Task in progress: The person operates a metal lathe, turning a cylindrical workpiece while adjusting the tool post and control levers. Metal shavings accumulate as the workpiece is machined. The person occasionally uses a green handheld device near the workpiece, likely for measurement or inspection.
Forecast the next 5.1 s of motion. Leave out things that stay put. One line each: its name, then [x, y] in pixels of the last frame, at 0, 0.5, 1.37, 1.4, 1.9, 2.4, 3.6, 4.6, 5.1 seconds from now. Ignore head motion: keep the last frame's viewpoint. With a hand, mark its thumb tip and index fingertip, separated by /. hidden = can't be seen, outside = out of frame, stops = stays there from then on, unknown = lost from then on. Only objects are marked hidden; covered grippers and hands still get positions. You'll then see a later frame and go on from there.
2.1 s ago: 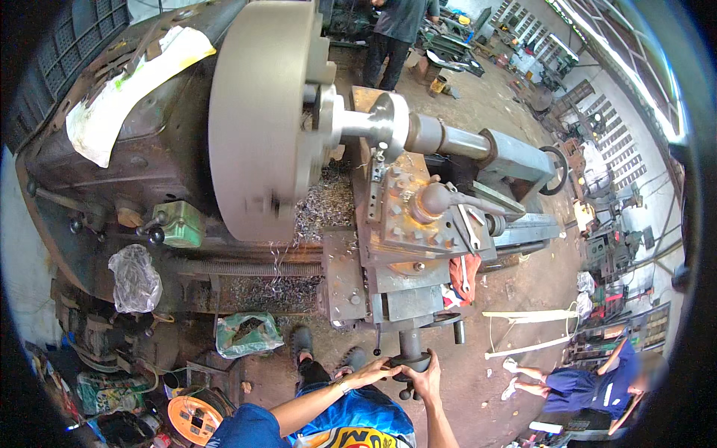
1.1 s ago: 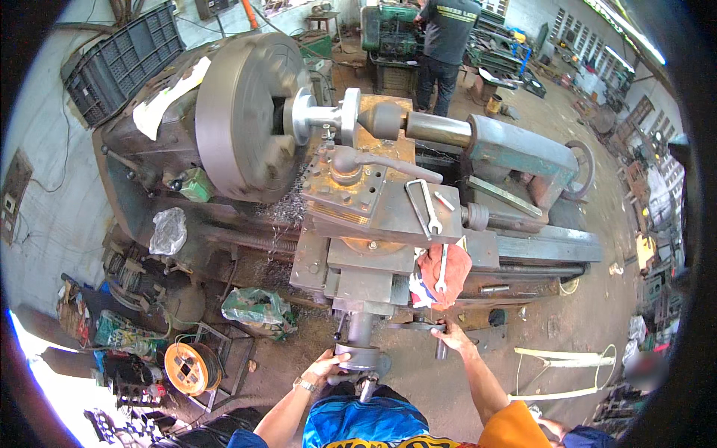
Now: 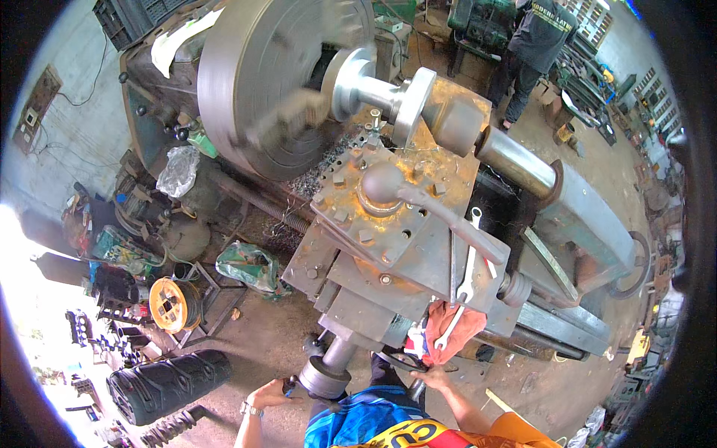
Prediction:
left hand: [303, 397]/[293, 378] [338, 406]/[325, 402] [329, 411]/[323, 409] [340, 411]/[331, 408] [308, 383]/[301, 381] [317, 406]/[307, 405] [334, 411]/[324, 407] stops
right hand: [409, 376]/[419, 363] [404, 373]/[417, 365] [405, 371]/[414, 365] [404, 370]/[414, 366] [393, 367]/[415, 362] [403, 368]/[416, 362] [423, 362]/[416, 364] [428, 360]/[421, 361] [429, 359]/[422, 360]

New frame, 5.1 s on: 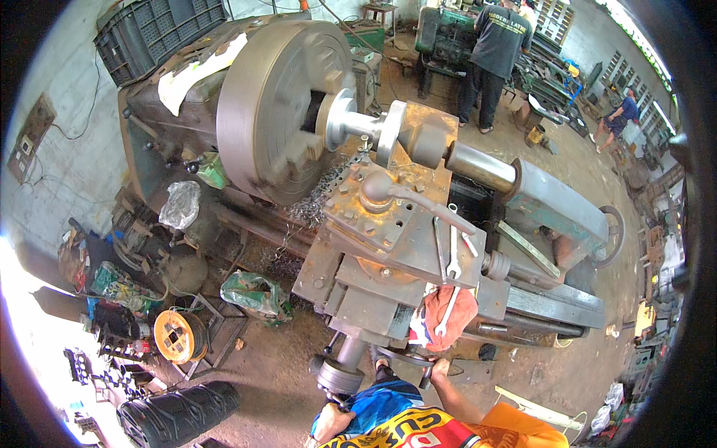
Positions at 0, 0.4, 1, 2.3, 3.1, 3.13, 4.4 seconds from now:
left hand: [355, 413]/[343, 412] [356, 412]/[344, 412] [355, 413]/[342, 412] [356, 418]/[343, 416] [367, 417]/[355, 414] [367, 417]/[355, 414] [373, 413]/[364, 409]
right hand: [434, 358]/[428, 360] [437, 358]/[430, 359] [439, 357]/[431, 358] [416, 356]/[427, 359] [434, 361]/[429, 362] [434, 361]/[429, 363] [435, 354]/[429, 359]

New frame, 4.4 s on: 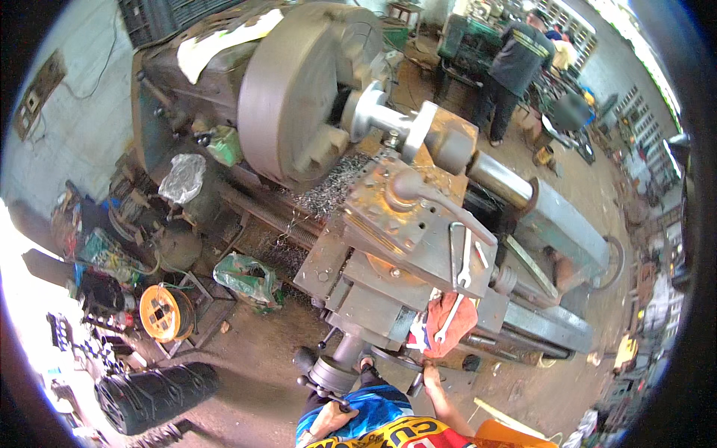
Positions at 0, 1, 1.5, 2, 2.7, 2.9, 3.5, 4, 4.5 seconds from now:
spoked carriage handwheel with handle: [403, 361] [416, 359] [421, 362] [427, 362] [421, 363] [412, 365] [403, 363] [400, 360] [397, 359]
left hand: [360, 414]/[350, 408] [360, 389]/[321, 351] [358, 384]/[321, 350] [357, 383]/[325, 358] [358, 383]/[324, 357] [357, 384]/[324, 361] [350, 383]/[319, 359] stops
right hand: [425, 360]/[418, 364] [405, 362]/[425, 367] [413, 371]/[420, 365] [416, 371]/[426, 365] [420, 371]/[420, 363] [409, 372]/[416, 366] [398, 370]/[417, 359] [404, 367]/[411, 362] [406, 367]/[410, 359]

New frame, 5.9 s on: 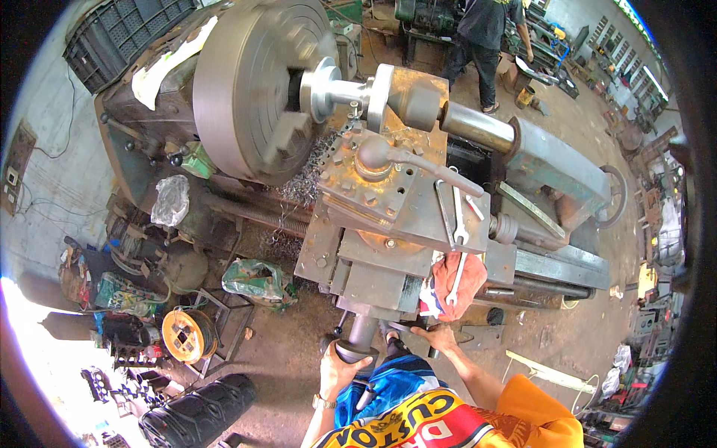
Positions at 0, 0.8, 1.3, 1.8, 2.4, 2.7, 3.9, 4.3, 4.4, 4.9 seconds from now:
right hand: [418, 331]/[432, 340] [432, 331]/[437, 339] [416, 335]/[428, 329] [418, 335]/[430, 326] [423, 335]/[435, 332] [426, 336]/[434, 329] [433, 338]/[438, 332] [435, 337]/[437, 330] [435, 337]/[437, 330] [425, 334]/[432, 327]

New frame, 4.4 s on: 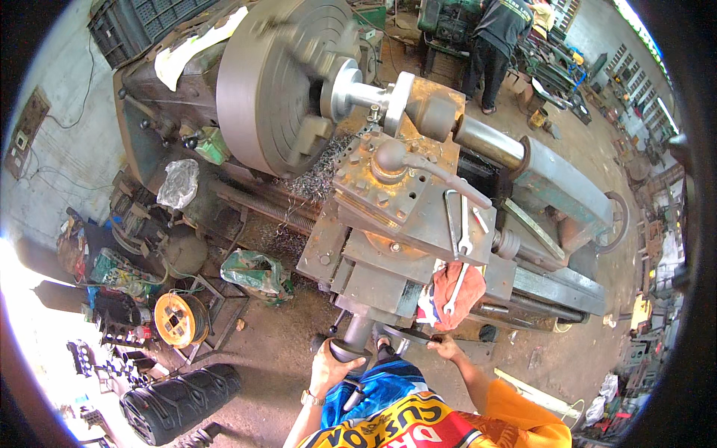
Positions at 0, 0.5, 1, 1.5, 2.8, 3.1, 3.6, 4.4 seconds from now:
spoked carriage handwheel with handle: [408, 334] [405, 333] [407, 333] [409, 332] [438, 336] stops
right hand: [427, 346]/[430, 340] [418, 342]/[426, 336] [405, 340]/[424, 332] [411, 341]/[424, 335] [430, 343]/[440, 336] [435, 344]/[446, 335] [437, 347]/[446, 335] [433, 349]/[440, 337]

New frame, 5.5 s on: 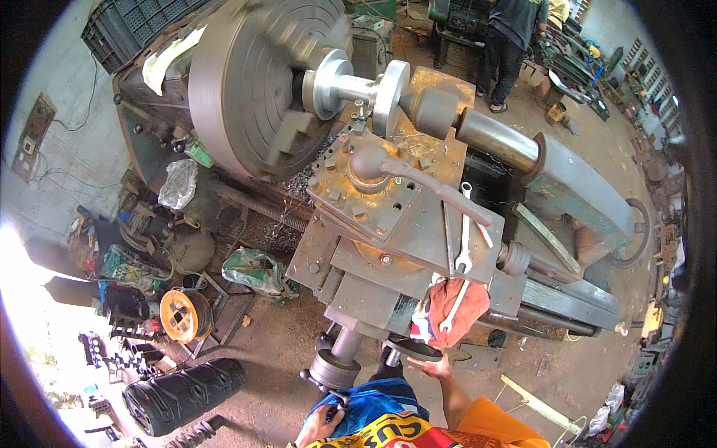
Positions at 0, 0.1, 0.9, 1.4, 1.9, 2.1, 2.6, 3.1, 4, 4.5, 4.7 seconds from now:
left hand: [346, 414]/[336, 402] [353, 417]/[341, 408] [361, 408]/[347, 410] [362, 409]/[350, 408] [362, 411]/[350, 412] [364, 410]/[352, 410] [364, 411]/[354, 405] [320, 385]/[308, 363] [350, 380]/[320, 352] stops
right hand: [439, 344]/[419, 344] [439, 343]/[420, 343] [442, 349]/[435, 346] [441, 347]/[431, 348] [442, 348]/[432, 350] [447, 348]/[438, 349] [446, 346]/[432, 348] [422, 358]/[425, 356] [421, 354]/[433, 349] [443, 351]/[435, 353] [444, 352]/[438, 350]

